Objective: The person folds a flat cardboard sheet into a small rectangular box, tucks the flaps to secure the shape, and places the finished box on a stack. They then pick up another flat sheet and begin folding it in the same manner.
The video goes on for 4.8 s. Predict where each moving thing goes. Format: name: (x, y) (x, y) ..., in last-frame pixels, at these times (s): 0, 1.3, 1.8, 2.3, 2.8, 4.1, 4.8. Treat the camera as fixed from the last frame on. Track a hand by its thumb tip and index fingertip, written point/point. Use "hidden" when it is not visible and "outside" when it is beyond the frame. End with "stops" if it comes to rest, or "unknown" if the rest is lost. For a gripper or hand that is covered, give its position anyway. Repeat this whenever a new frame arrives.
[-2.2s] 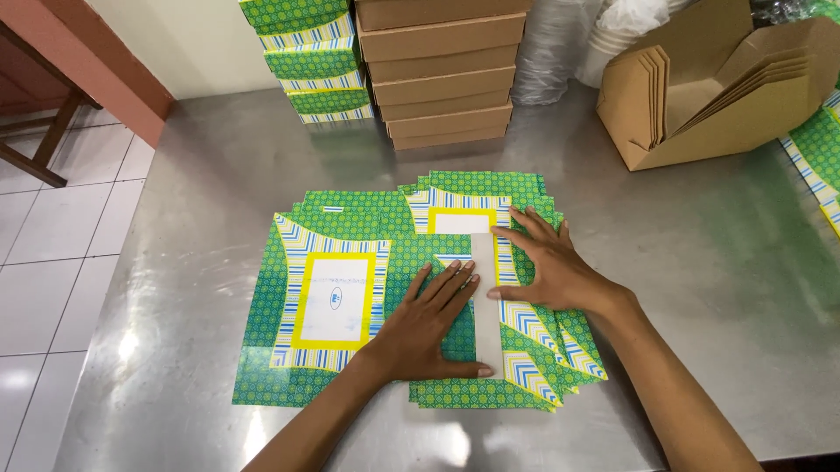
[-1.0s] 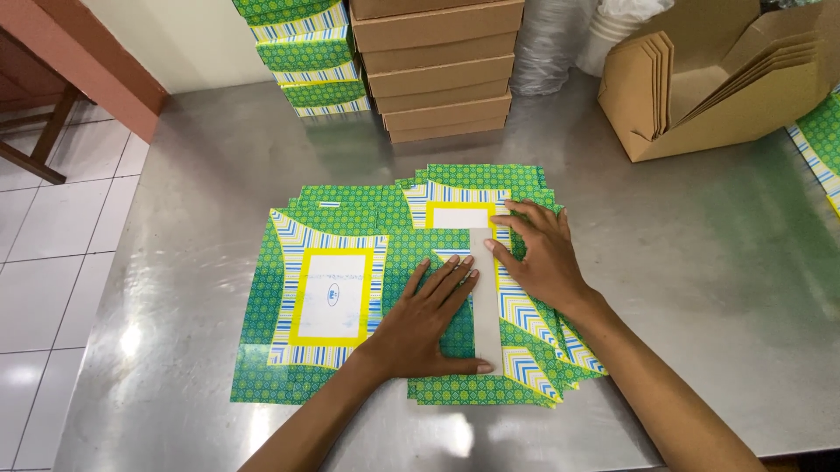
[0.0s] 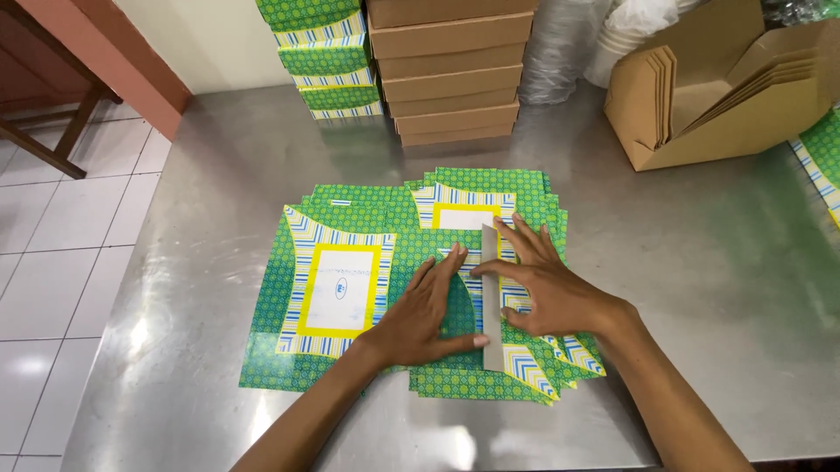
green patterned cardboard box blank: (378, 302) (373, 282) (399, 262) (382, 281) (379, 292) stops
left hand: (493, 346)/(460, 248) (494, 339)/(483, 279) (425, 271)/(385, 230) (479, 330)/(462, 271) (503, 363)/(466, 277) (469, 314)/(458, 282) (490, 333)/(465, 280)
right hand: (503, 315)/(476, 273) (533, 252)/(516, 227) (531, 245)/(534, 256) (497, 267)/(485, 270) (483, 300)/(516, 290) (511, 308)/(512, 246) (510, 343)/(504, 246)

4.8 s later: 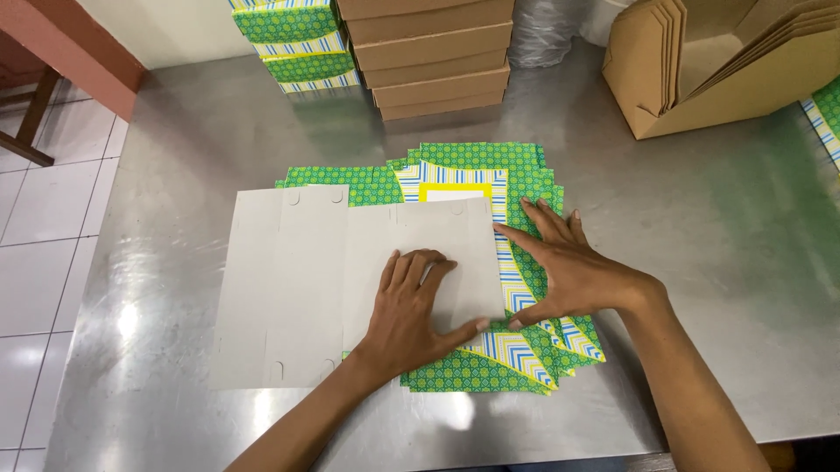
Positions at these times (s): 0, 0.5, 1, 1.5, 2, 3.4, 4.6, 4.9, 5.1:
left hand: (484, 323)/(455, 267) (473, 305)/(451, 266) (471, 305)/(454, 263) (475, 322)/(493, 299) (485, 327)/(492, 294) (484, 327)/(492, 296) (478, 329)/(479, 320) (480, 330)/(480, 285) (482, 329)/(470, 262)
right hand: (505, 332)/(496, 227) (496, 321)/(498, 229) (481, 315)/(494, 223) (477, 309)/(493, 225) (494, 311)/(495, 223) (497, 304)/(501, 218) (486, 261)/(486, 222) (490, 255)/(488, 224) (484, 264)/(489, 256)

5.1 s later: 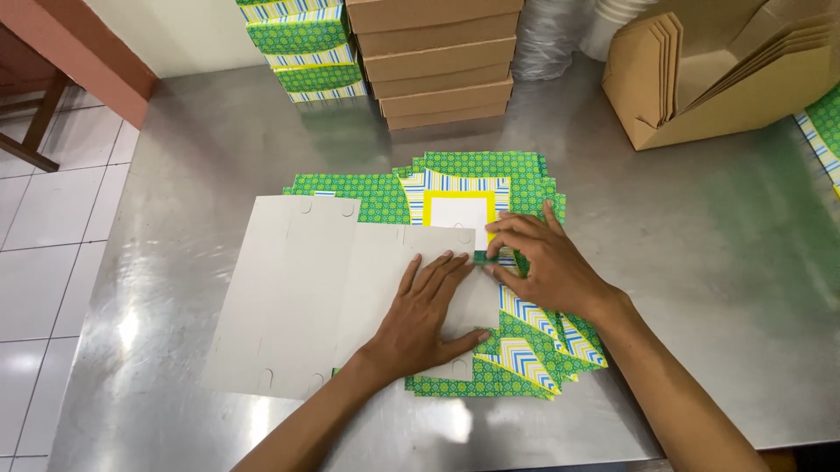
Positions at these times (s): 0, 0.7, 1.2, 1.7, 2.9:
right hand: (487, 269)/(492, 262) (490, 251)/(497, 219) (485, 255)/(496, 220) (499, 252)/(500, 218) (503, 251)/(500, 219)

